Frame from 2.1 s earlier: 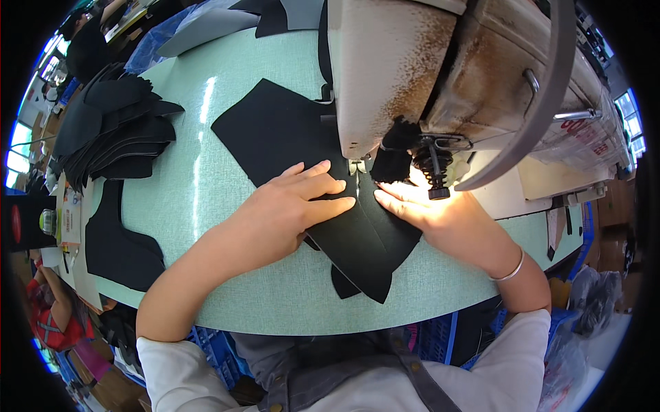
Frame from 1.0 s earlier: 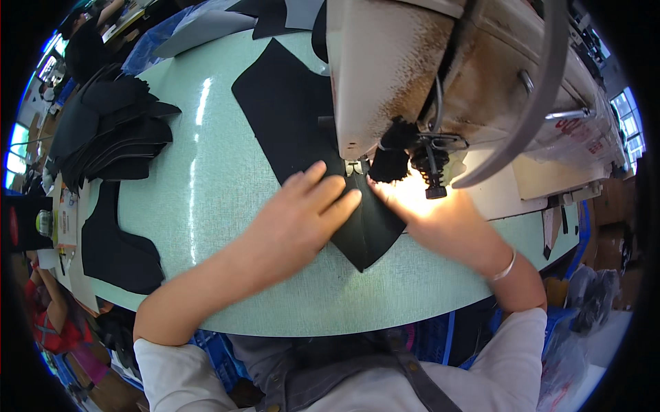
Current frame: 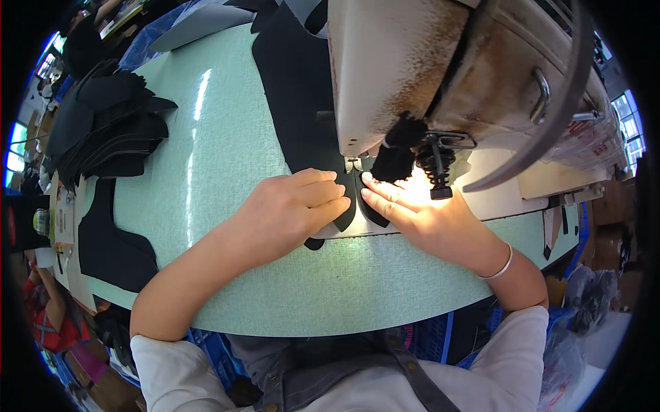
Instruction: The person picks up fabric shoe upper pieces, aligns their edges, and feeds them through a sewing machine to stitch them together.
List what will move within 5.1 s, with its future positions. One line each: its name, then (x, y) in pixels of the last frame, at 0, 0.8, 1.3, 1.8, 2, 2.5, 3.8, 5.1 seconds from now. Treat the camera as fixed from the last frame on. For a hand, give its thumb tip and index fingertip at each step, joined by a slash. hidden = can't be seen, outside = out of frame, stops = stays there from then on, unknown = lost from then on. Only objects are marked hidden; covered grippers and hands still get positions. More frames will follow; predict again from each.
joined black fabric shoe upper: (309, 108) (305, 82) (302, 77) (303, 75) (323, 79) (352, 85) (317, 139) (294, 74)
stack of black fabric pieces: hidden hidden hidden hidden hidden (461, 308) (530, 342) (493, 249)
left hand: (321, 215)/(341, 201) (313, 190)/(337, 179) (320, 188)/(338, 174) (322, 188)/(337, 169) (307, 178)/(326, 162) (261, 147)/(282, 135) (280, 160)/(302, 147) (426, 268)/(498, 199)
right hand: (399, 211)/(368, 192) (397, 194)/(376, 176) (391, 191)/(368, 172) (397, 198)/(390, 174) (441, 229)/(423, 208) (461, 327)/(472, 324) (535, 378)/(553, 339) (507, 268)/(520, 232)

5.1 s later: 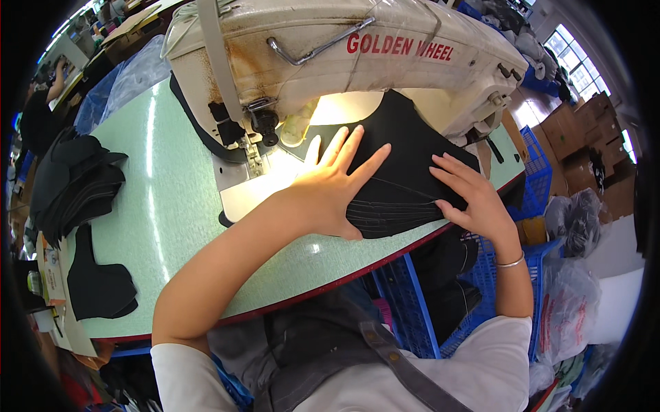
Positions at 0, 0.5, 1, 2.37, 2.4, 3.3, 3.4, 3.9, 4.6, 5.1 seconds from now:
stack of black fabric pieces: (400, 191) (411, 194) (383, 194) (402, 165) stops
black fabric shoe upper piece: (98, 280) (98, 280) (100, 281) (184, 236) (185, 234) (225, 244) (225, 236) (224, 240) (220, 234) (217, 228)
black fabric shoe upper piece: (402, 154) (420, 159) (390, 163) (303, 205) (304, 205) (313, 213) (305, 203) (303, 205) (297, 205) (308, 241)
left hand: (351, 231)/(388, 147) (356, 220)/(411, 170) (123, 289)/(97, 261) (210, 288)/(221, 230) (214, 287)/(230, 229) (251, 265)/(258, 211) (259, 254)/(263, 201) (263, 254)/(262, 199) (270, 238)/(267, 195) (267, 230)/(265, 188)
right hand: (437, 208)/(434, 170) (466, 198)/(455, 177) (427, 206)/(420, 179) (340, 202)/(308, 192) (339, 203)/(307, 192) (333, 225)/(295, 199) (334, 229)/(295, 199) (329, 231)/(295, 196) (317, 228)/(287, 199) (317, 222)/(279, 183)

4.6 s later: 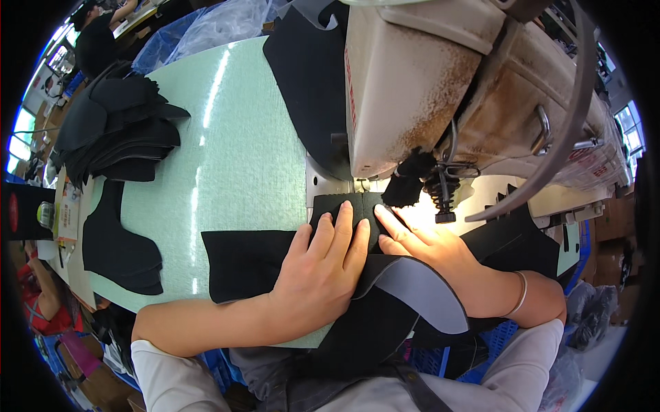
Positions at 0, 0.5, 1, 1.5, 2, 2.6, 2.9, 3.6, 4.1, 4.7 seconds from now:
black fabric shoe upper piece: (291, 252) (288, 243) (288, 241) (287, 240) (289, 242) (287, 237) (290, 230) (290, 202) (291, 186) (303, 167)
black fabric shoe upper piece: (390, 247) (387, 288) (385, 292) (384, 292) (385, 294) (383, 291) (396, 245) (398, 239) (391, 234) (382, 219)
left hand: (346, 271)/(360, 225) (345, 261)/(358, 214) (347, 261)/(358, 215) (345, 260)/(359, 213) (346, 263)/(359, 216) (346, 262)/(360, 214) (318, 281)/(358, 240) (309, 258)/(358, 223) (298, 242)/(350, 218) (312, 239)/(353, 214)
right hand: (401, 277)/(382, 238) (400, 268)/(377, 215) (403, 262)/(374, 206) (409, 267)/(374, 207) (407, 273)/(375, 213) (405, 263)/(374, 212) (406, 277)/(376, 236) (418, 238)/(390, 217) (407, 238)/(393, 218) (411, 234)/(402, 218)

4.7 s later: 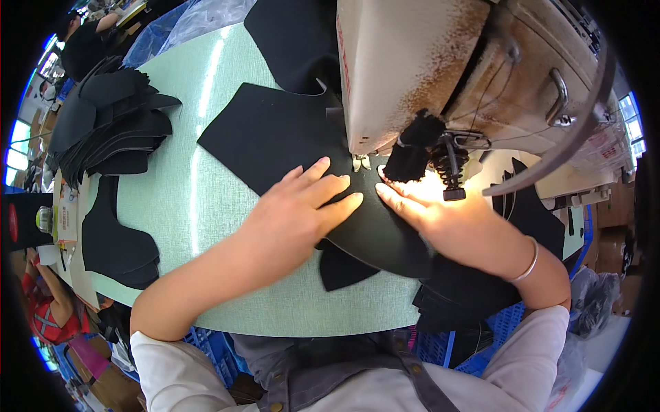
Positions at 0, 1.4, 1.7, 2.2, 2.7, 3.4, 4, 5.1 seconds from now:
black fabric shoe upper piece: (299, 149) (310, 131) (311, 118) (312, 101) (309, 82) (310, 81) (309, 78) (305, 56)
black fabric shoe upper piece: (384, 201) (388, 213) (380, 201) (376, 193) (374, 174) (373, 165) (374, 154) hidden
left hand: (311, 224)/(354, 196) (319, 214)/(354, 200) (333, 230)/(355, 209) (324, 217)/(343, 200) (313, 191)/(338, 182) (325, 191)/(343, 179) (327, 185)/(341, 168) (132, 260)/(123, 239)
right hand: (414, 216)/(405, 199) (411, 207)/(401, 197) (404, 225)/(380, 202) (412, 206)/(393, 190) (410, 190)/(399, 181) (403, 187)/(392, 177) (396, 191)/(383, 175) (513, 282)/(517, 239)

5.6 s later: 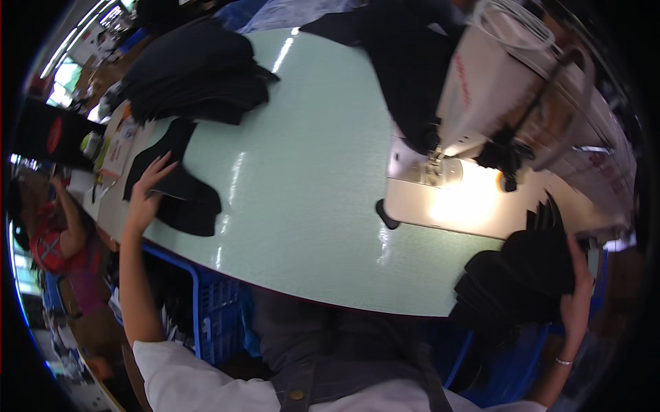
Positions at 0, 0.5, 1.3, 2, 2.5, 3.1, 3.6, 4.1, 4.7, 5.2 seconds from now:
black fabric shoe upper piece: (163, 170) (332, 197) (366, 219) (367, 216) (366, 215) (365, 205) (366, 202) (370, 195) (381, 181) (384, 161)
black fabric shoe upper piece: (538, 263) (458, 252) (440, 265) (439, 258) (436, 260) (435, 251) (436, 249) (438, 252) (444, 211) (447, 201)
left hand: (164, 187)/(170, 160) (317, 277)/(365, 230) (383, 235)/(408, 202) (395, 244)/(418, 208) (396, 242)/(422, 208) (396, 233)/(421, 195) (392, 235)/(422, 195) (383, 244)/(422, 200) (369, 248)/(426, 218) (373, 218)/(417, 202)
right hand: (565, 286)/(570, 237) (470, 248)/(460, 227) (455, 250)/(446, 215) (453, 255)/(445, 220) (456, 267)/(444, 230) (457, 248)/(443, 217) (458, 248)/(443, 217) (457, 242)/(441, 212) (462, 248)/(443, 216) (470, 225)/(457, 196)

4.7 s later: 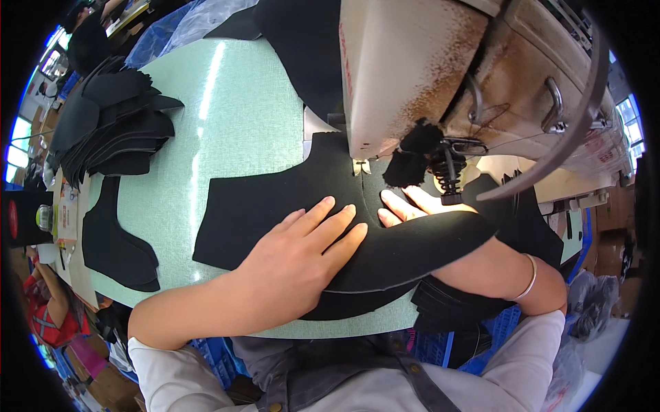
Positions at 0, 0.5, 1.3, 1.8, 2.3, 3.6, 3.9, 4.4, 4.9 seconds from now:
black fabric shoe upper piece: (291, 206) (291, 180) (304, 155) (308, 143) (312, 138) (311, 115) (308, 98) (306, 78) (304, 76)
black fabric shoe upper piece: (387, 211) (384, 205) (392, 219) (394, 224) (388, 222) (377, 206) (376, 197) (375, 177) (374, 167)
left hand: (307, 272)/(363, 228) (304, 238)/(350, 211) (288, 220)/(341, 205) (293, 209)/(346, 204) (305, 218)/(349, 203) (325, 226)/(355, 206) (326, 211)/(345, 194) (313, 195)/(339, 182) (319, 196)/(342, 180)
right hand: (416, 248)/(386, 218) (418, 226)/(394, 197) (440, 212)/(404, 203) (420, 215)/(399, 202) (419, 218)/(385, 196) (407, 224)/(379, 202) (409, 205)/(385, 188) (419, 195)/(393, 180) (412, 202)/(390, 180)

